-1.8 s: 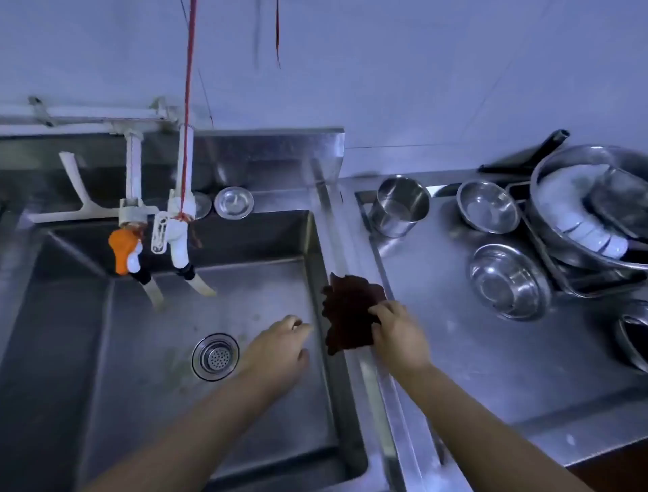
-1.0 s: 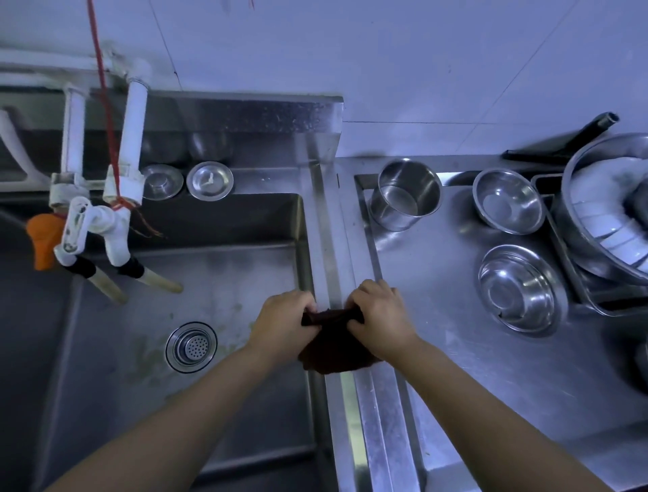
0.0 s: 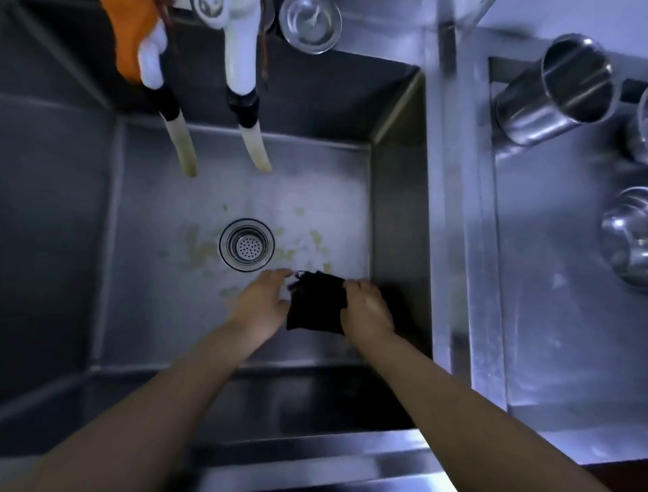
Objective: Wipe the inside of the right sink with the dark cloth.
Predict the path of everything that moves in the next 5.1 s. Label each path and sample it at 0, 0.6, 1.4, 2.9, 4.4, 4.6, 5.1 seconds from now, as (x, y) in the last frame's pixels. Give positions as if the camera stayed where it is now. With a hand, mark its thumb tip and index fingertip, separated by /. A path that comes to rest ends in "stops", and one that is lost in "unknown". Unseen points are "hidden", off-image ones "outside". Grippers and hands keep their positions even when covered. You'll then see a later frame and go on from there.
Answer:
dark brown cloth: (318, 302) (341, 245) (335, 301) (305, 282) (273, 291) (261, 277) (257, 314)
left hand: (282, 298)/(290, 272) (225, 307)/(237, 268) (233, 308)/(235, 252) (220, 307)/(212, 244) (189, 300)/(184, 240) (191, 301)/(185, 240) (179, 302)/(181, 244)
right hand: (352, 308)/(346, 289) (324, 238)/(341, 230) (307, 294)/(344, 271) (271, 304)/(293, 264) (252, 325)/(254, 275) (233, 305)/(241, 260) (251, 352)/(236, 310)

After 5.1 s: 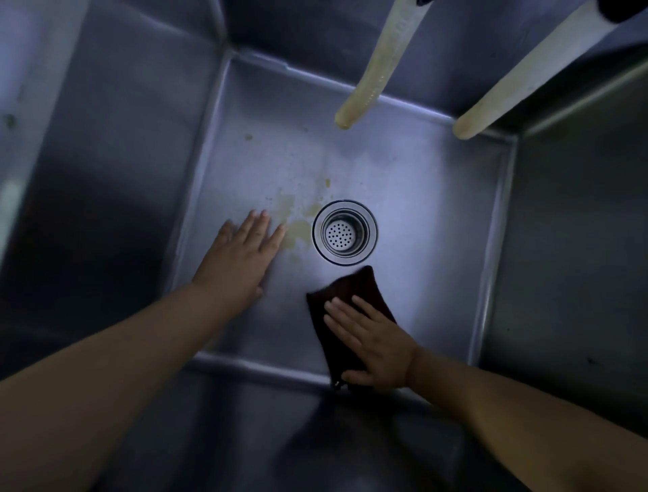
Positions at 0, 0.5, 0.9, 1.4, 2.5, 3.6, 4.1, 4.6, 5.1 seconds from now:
dark brown cloth: (351, 323) (355, 322) (324, 301) (332, 165) (313, 126) (260, 298) (274, 129) (228, 193) (229, 317)
left hand: (262, 288)/(281, 219) (310, 338)/(347, 301) (228, 305)/(261, 250) (216, 192)/(238, 145) (169, 164)/(189, 125) (96, 113)/(113, 141) (111, 114)/(103, 140) (116, 114)/(104, 141) (118, 116)/(107, 129)
right hand: (338, 367)/(326, 311) (350, 342)/(351, 293) (303, 322)/(314, 274) (304, 180)/(334, 143) (293, 146)/(300, 104) (247, 335)/(223, 293) (240, 146)/(253, 100) (192, 214)/(201, 166) (217, 355)/(191, 318)

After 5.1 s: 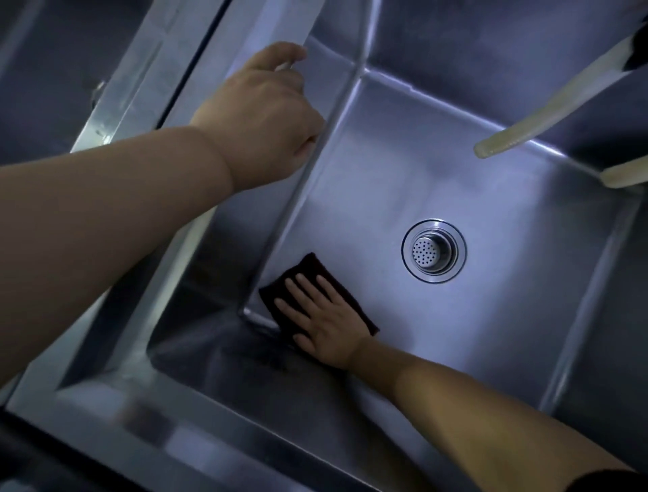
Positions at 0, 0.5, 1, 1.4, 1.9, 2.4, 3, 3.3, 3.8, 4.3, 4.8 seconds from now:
dark brown cloth: (314, 304) (389, 312) (428, 285) (428, 273) (432, 275) (434, 275) (430, 272) (437, 272) (441, 281) (461, 320) (420, 207)
left hand: (306, 126)/(289, 133) (309, 155)/(296, 154) (363, 265)/(384, 234) (366, 266)/(387, 236) (377, 264)/(428, 232) (368, 277)/(431, 233) (369, 275)/(429, 233) (370, 276)/(428, 232) (369, 278)/(431, 234) (353, 268)/(372, 223) (315, 248)/(312, 238)
right hand: (299, 335)/(283, 297) (367, 334)/(359, 288) (406, 269)/(425, 251) (412, 252)/(417, 266) (410, 258)/(420, 249) (417, 255)/(422, 256) (412, 260)/(421, 251) (408, 260)/(423, 244) (417, 270)/(430, 254) (433, 325)/(460, 291) (398, 219)/(408, 184)

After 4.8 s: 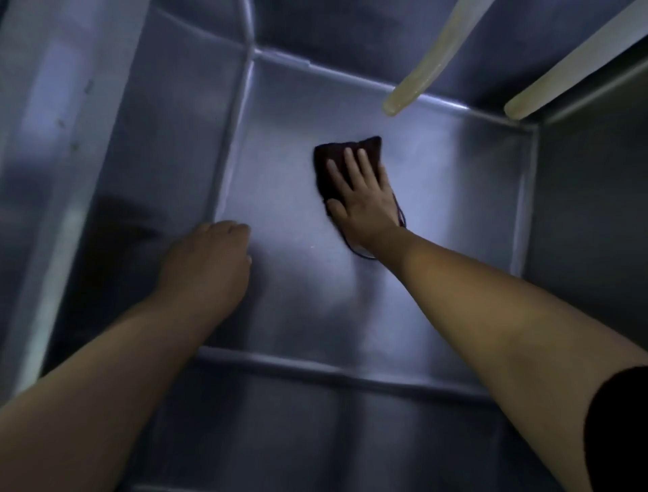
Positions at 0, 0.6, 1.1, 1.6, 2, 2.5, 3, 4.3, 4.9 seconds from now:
dark brown cloth: (350, 183) (423, 322) (297, 325) (392, 345) (450, 246) (374, 147) (363, 118) (415, 139) (350, 101)
left hand: (245, 252)/(240, 242) (225, 247)/(222, 250) (235, 245)/(231, 244) (270, 286)/(287, 225) (284, 298)/(318, 235) (275, 308)/(308, 237) (273, 306)/(308, 235) (274, 300)/(306, 234) (278, 289)/(306, 231)
right hand: (331, 200)/(332, 162) (408, 349)/(393, 309) (284, 359)/(261, 327) (380, 372)/(354, 341) (424, 267)/(423, 228) (344, 163)/(355, 125) (339, 134)/(346, 96) (389, 153)/(407, 121) (314, 105)/(344, 72)

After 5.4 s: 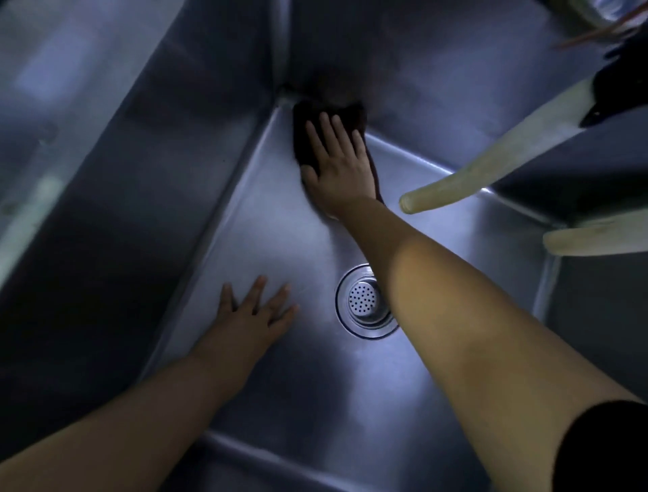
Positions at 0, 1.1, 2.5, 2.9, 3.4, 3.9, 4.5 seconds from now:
dark brown cloth: (334, 150) (425, 376) (397, 396) (418, 411) (418, 470) (487, 388) (474, 340)
left hand: (238, 360)/(293, 300) (224, 381)/(247, 314) (165, 466)/(203, 442) (406, 419)/(450, 409) outside (491, 433)/(521, 418) (486, 378)/(502, 346)
right hand: (308, 167)/(313, 124) (385, 382)/(407, 336) (383, 431)/(382, 369) outside outside outside outside

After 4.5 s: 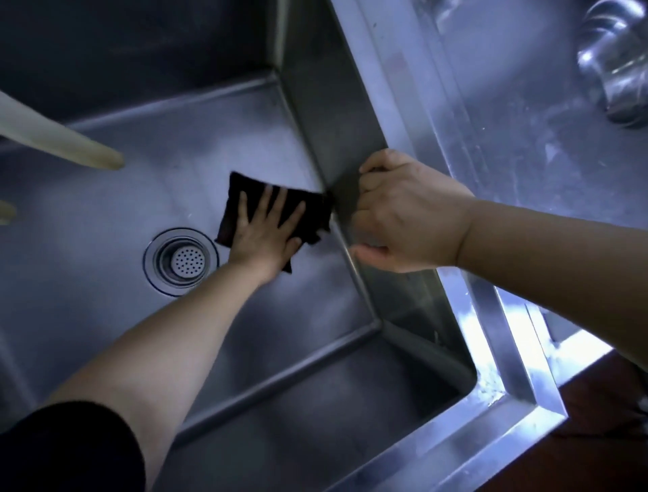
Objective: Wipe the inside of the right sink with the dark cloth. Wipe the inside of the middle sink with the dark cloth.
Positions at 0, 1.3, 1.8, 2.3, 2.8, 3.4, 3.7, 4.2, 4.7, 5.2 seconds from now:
dark brown cloth: (273, 218) (195, 344) outside hidden hidden hidden hidden hidden outside outside
left hand: (298, 237)/(297, 204) (193, 354)/(219, 317) outside unknown
right hand: (351, 233)/(382, 223) (357, 232)/(389, 233) (323, 310)/(337, 294) outside unknown

